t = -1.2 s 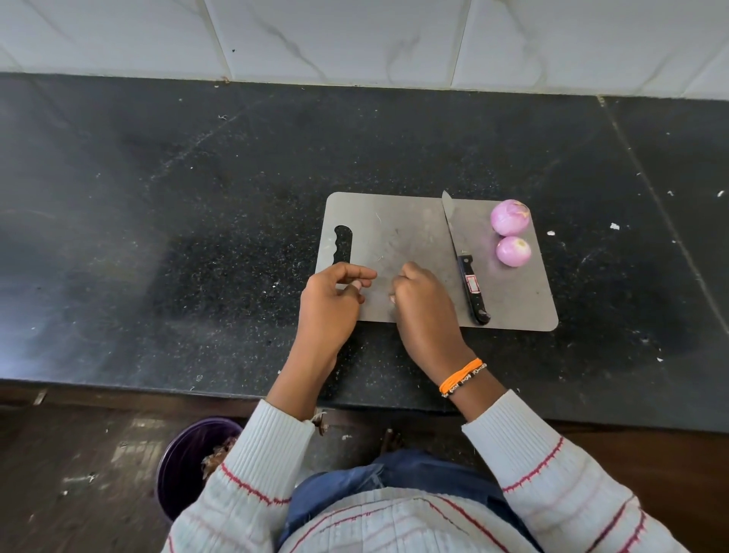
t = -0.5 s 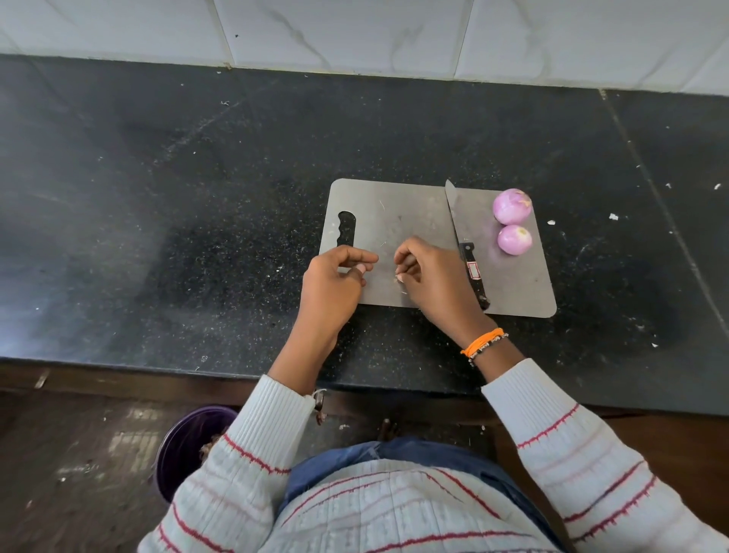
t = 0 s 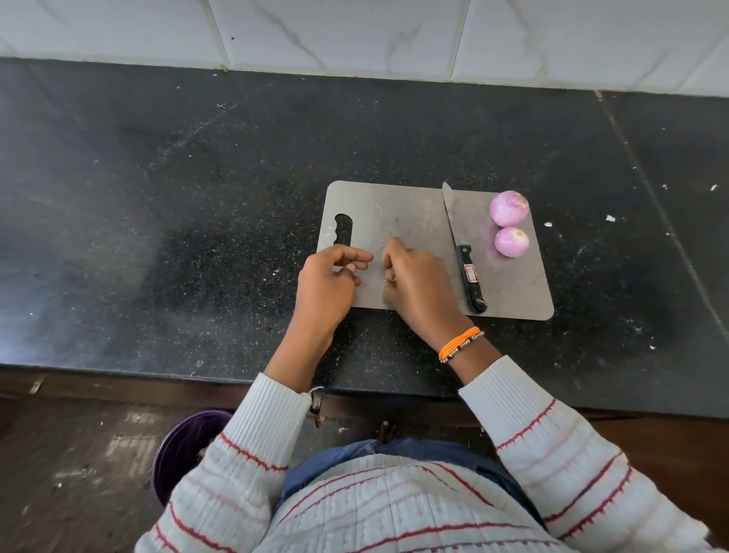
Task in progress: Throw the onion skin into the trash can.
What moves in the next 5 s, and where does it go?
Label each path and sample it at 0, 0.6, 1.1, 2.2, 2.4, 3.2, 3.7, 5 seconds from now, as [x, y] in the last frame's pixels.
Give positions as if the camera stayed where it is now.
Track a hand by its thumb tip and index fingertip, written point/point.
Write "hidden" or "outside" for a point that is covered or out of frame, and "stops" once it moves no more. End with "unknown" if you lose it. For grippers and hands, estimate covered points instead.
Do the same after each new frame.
small onion skin scraps: [388, 277] [333, 284] [77, 491] hidden hidden hidden hidden hidden
larger peeled onion: [509, 209] [509, 209] [509, 209] [509, 209] [509, 209] [509, 209] [509, 209] [395, 226]
smaller peeled onion: [511, 242] [511, 242] [511, 242] [511, 242] [511, 242] [511, 242] [517, 235] [448, 223]
left hand: [346, 264]/[372, 255] [294, 278]/[311, 266] [89, 499]/[90, 488] [123, 514]/[121, 503] [82, 504]/[77, 494] [321, 276]/[336, 272] [479, 210]/[496, 189] [399, 234]/[389, 205]
right hand: [392, 270]/[386, 259] [332, 277]/[347, 262] [83, 483]/[84, 462] [151, 460]/[131, 471] [100, 468]/[72, 479] [355, 270]/[340, 268] [504, 240]/[508, 227] [454, 223]/[447, 203]

